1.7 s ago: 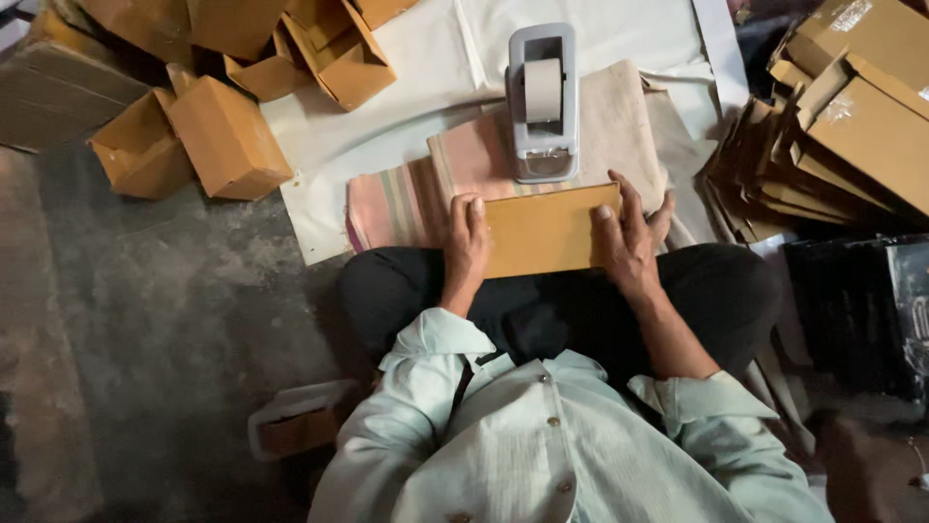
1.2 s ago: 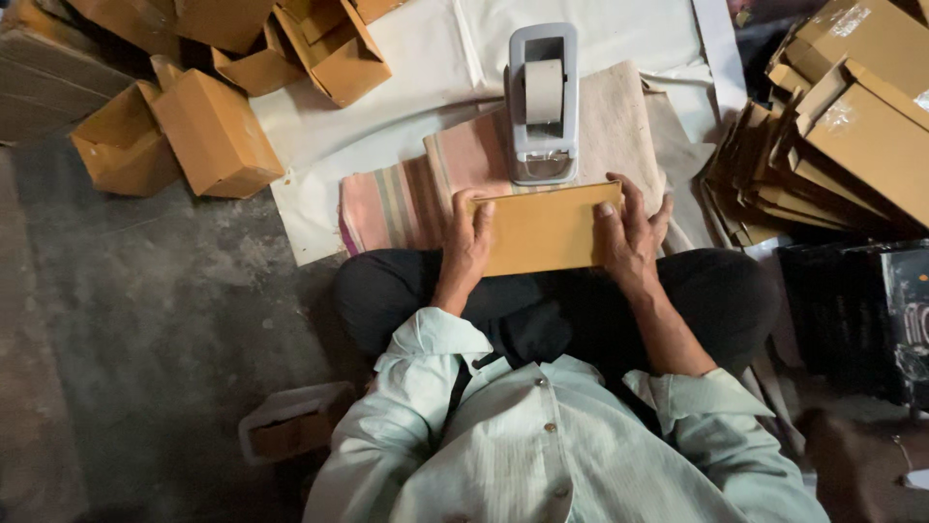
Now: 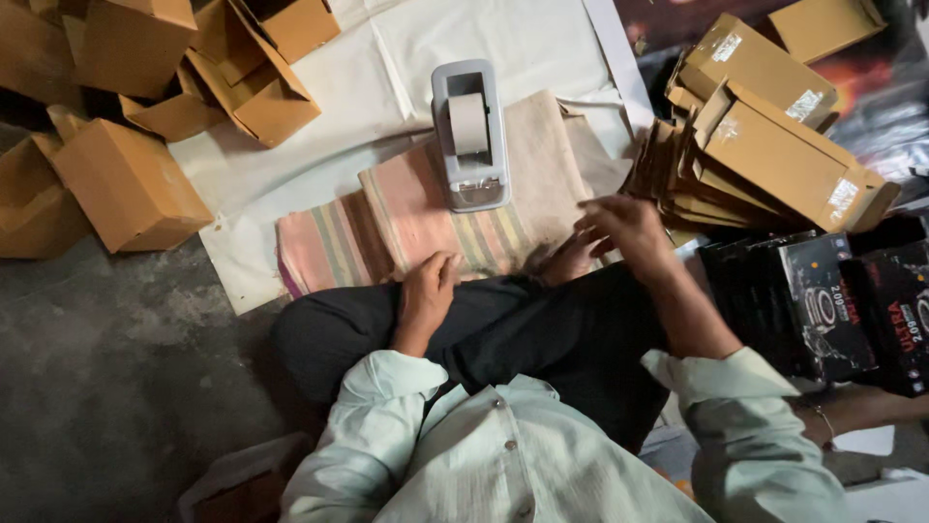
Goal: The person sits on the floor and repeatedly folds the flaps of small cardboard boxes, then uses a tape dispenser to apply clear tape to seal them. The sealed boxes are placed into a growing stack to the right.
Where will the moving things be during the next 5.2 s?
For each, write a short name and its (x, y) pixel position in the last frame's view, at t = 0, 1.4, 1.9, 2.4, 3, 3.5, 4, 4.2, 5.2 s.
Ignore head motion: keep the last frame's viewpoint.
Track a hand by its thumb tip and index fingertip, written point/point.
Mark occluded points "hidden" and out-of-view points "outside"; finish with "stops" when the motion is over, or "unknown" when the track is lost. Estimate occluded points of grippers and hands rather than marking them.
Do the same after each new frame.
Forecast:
flat brown cardboard box: (791, 160) (512, 233) (476, 317) (483, 327) (484, 339) (487, 315) (494, 300) (492, 304) (480, 297)
left hand: (457, 256)/(456, 254) (480, 247)/(488, 233) (445, 251)/(433, 222) (455, 260)/(457, 243) (465, 265)/(461, 260) (483, 237)/(472, 228) (483, 228)/(478, 206) (487, 228)/(484, 212) (454, 216)/(464, 217)
right hand: (595, 212)/(584, 211) (489, 295)/(478, 253) (507, 250)/(517, 213) (517, 251)/(515, 258) (503, 264)/(502, 258) (517, 233)/(521, 201) (492, 175)/(502, 182) (484, 171)/(503, 170) (496, 229)/(524, 222)

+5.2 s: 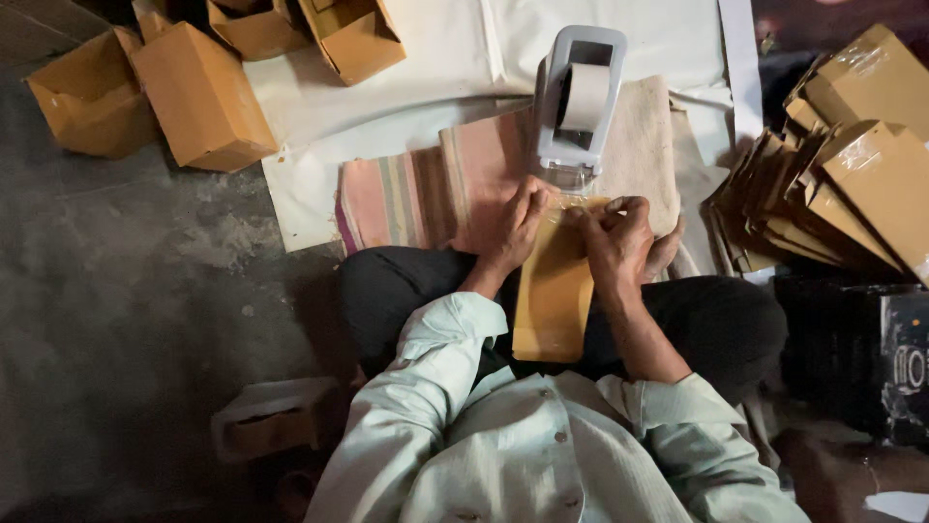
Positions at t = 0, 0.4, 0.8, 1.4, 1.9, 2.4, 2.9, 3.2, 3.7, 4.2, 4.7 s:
flat brown cardboard box: (557, 280) (557, 280) (557, 291) (549, 299) (547, 302) (546, 320) (552, 319) (550, 261) (560, 276) (575, 278) (554, 296)
left hand: (542, 191)/(550, 193) (562, 202)/(554, 195) (565, 191)/(552, 207) (588, 185)/(573, 209) (582, 191)/(571, 205) (547, 225)/(552, 220) (587, 274)/(553, 244) (536, 205)/(502, 194) (481, 239)/(473, 240) (496, 258)/(490, 249) (630, 256)/(599, 248)
right hand: (580, 212)/(612, 210) (573, 219)/(620, 222) (574, 227)/(565, 228) (565, 235)/(565, 233) (560, 238)/(561, 237) (551, 271)/(562, 254) (537, 298)/(551, 263) (567, 298)/(603, 254) (633, 259)/(640, 252) (651, 260)/(655, 250) (602, 275)/(619, 253)

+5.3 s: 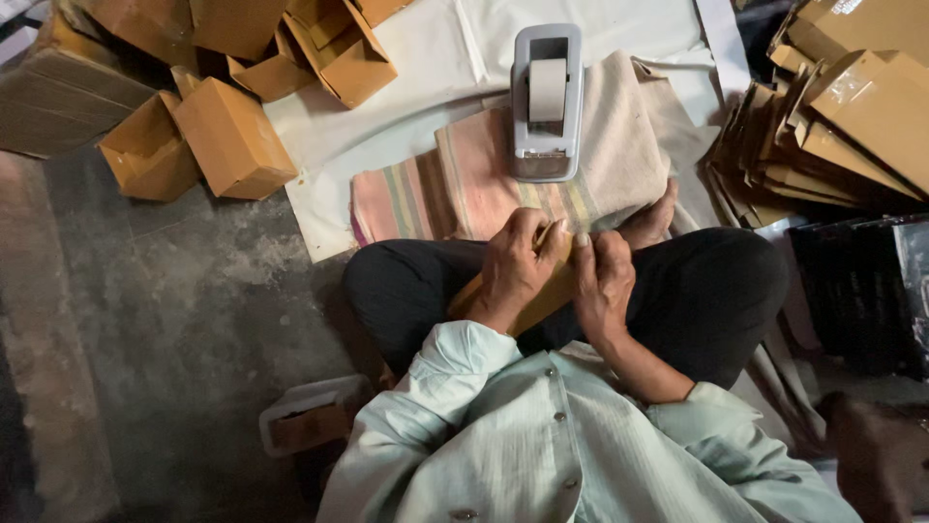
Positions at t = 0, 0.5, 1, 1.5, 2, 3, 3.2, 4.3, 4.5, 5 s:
flat brown cardboard box: (528, 285) (529, 288) (524, 275) (547, 238) (546, 228) (546, 195) (543, 194) (537, 216) (544, 215) (542, 209)
left hand: (564, 224)/(547, 224) (553, 226)/(545, 223) (490, 240)/(467, 214) (495, 218)/(476, 194) (488, 199)/(487, 191) (476, 172)/(483, 158) (465, 173)/(482, 156) (482, 195)/(476, 178) (475, 187)/(480, 181) (485, 208)/(486, 207)
right hand: (583, 238)/(592, 251) (569, 246)/(572, 247) (538, 257)/(540, 207) (606, 213)/(618, 185) (609, 196)/(605, 185) (620, 151)/(606, 149) (619, 150)/(607, 150) (593, 185)/(594, 172) (594, 184)/(592, 176) (599, 175)/(598, 166)

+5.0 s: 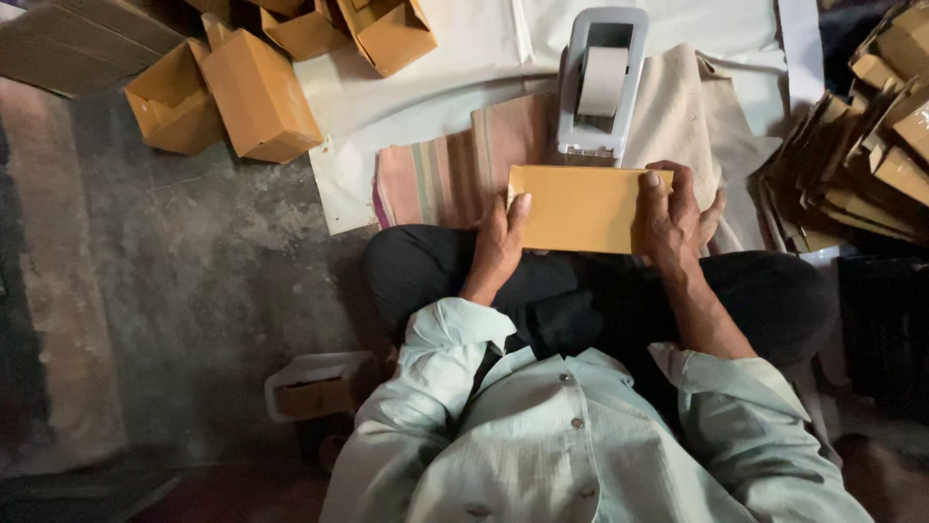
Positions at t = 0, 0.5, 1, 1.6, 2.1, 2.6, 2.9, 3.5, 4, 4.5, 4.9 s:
flat brown cardboard box: (584, 209) (586, 205) (584, 212) (572, 226) (586, 226) (559, 234) (571, 228) (580, 247) (590, 224) stops
left hand: (523, 202)/(522, 199) (554, 214)/(510, 158) (527, 173)/(525, 163) (641, 279)/(625, 200) (620, 264)/(579, 177) (622, 245)/(570, 167) (566, 228)/(514, 174) (525, 218)/(512, 209) (588, 222)/(523, 186) (586, 219)/(532, 188) (519, 193)/(526, 181)
right hand: (651, 179)/(650, 169) (651, 179)/(656, 166) (645, 179)/(645, 169) (639, 191)/(636, 179) (641, 190)/(637, 181) (616, 196)/(613, 190) (628, 192)/(625, 187) (645, 211)/(646, 195) (612, 217)/(659, 183) (610, 216)/(657, 187) (666, 204)/(673, 192)

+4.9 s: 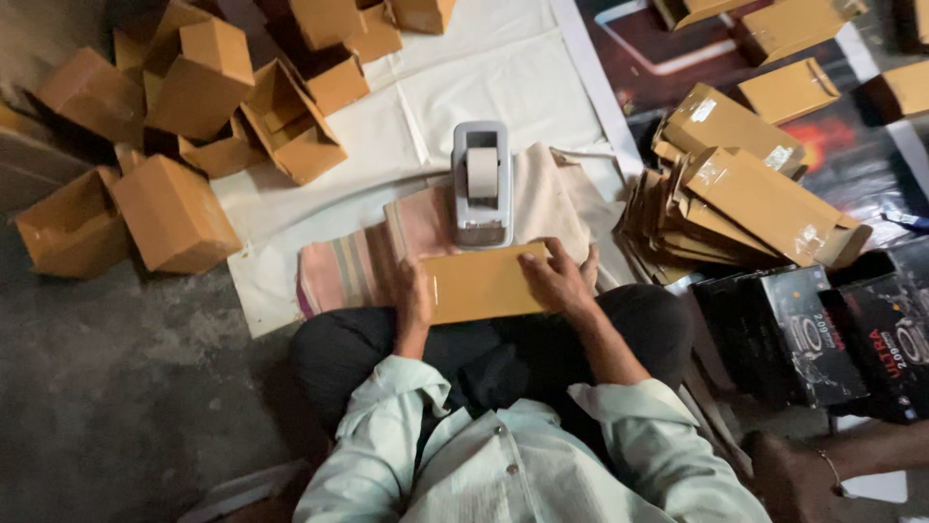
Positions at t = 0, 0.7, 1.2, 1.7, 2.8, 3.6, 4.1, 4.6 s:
flat brown cardboard box: (769, 208) (769, 208) (758, 213) (725, 137) (474, 330) (485, 341) (481, 348) (484, 341)
left hand: (420, 260)/(425, 253) (453, 271)/(452, 273) (452, 270)/(447, 274) (450, 273)/(445, 279) (469, 273)/(462, 269) (451, 282)/(467, 263) (445, 288)/(466, 290) (483, 281)/(464, 273)
right hand: (536, 255)/(542, 247) (670, 198)/(672, 193) (676, 203)/(711, 171) (796, 127)/(816, 106) (508, 269)/(496, 260) (511, 277)/(506, 274) (501, 284)/(493, 286) (504, 280)/(506, 267)

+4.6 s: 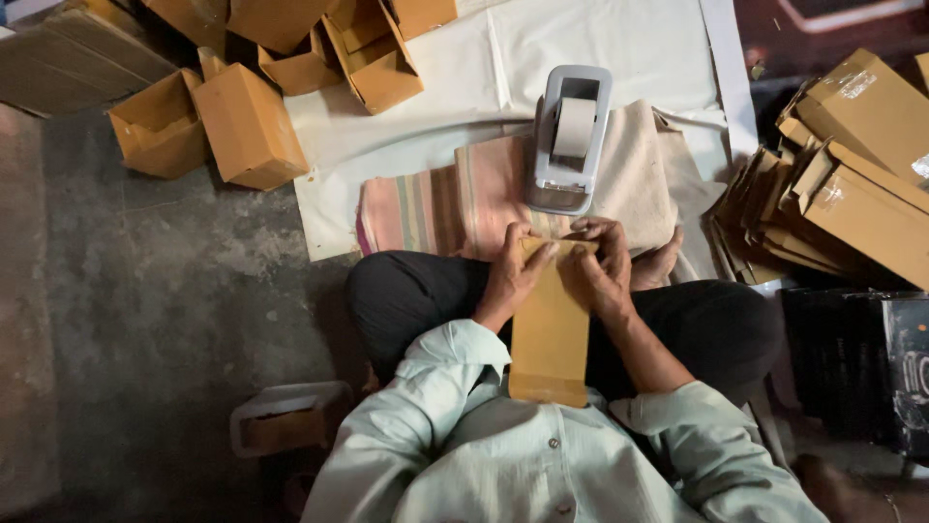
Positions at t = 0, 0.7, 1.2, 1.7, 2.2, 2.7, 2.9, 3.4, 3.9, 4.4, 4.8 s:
flat brown cardboard box: (552, 320) (545, 295) (544, 301) (543, 295) (541, 289) (540, 318) (541, 316) (540, 310) (539, 328) (544, 345) (551, 337)
left hand: (556, 250)/(535, 237) (549, 228)/(542, 204) (553, 230)/(548, 215) (539, 222)/(544, 214) (548, 215)/(541, 210) (531, 187)/(563, 214) (560, 197)/(568, 217) (563, 210)/(560, 219) (539, 259)/(551, 246) (568, 307)/(541, 293) (574, 291)/(549, 275)
right hand: (581, 253)/(585, 239) (571, 175)/(590, 173) (574, 219)/(574, 228) (571, 228)/(590, 229) (561, 230)/(595, 230) (561, 232)/(560, 236) (560, 234)/(560, 236) (556, 236)/(555, 240) (536, 291)/(558, 268) (543, 321)/(562, 296) (549, 328)/(561, 287)

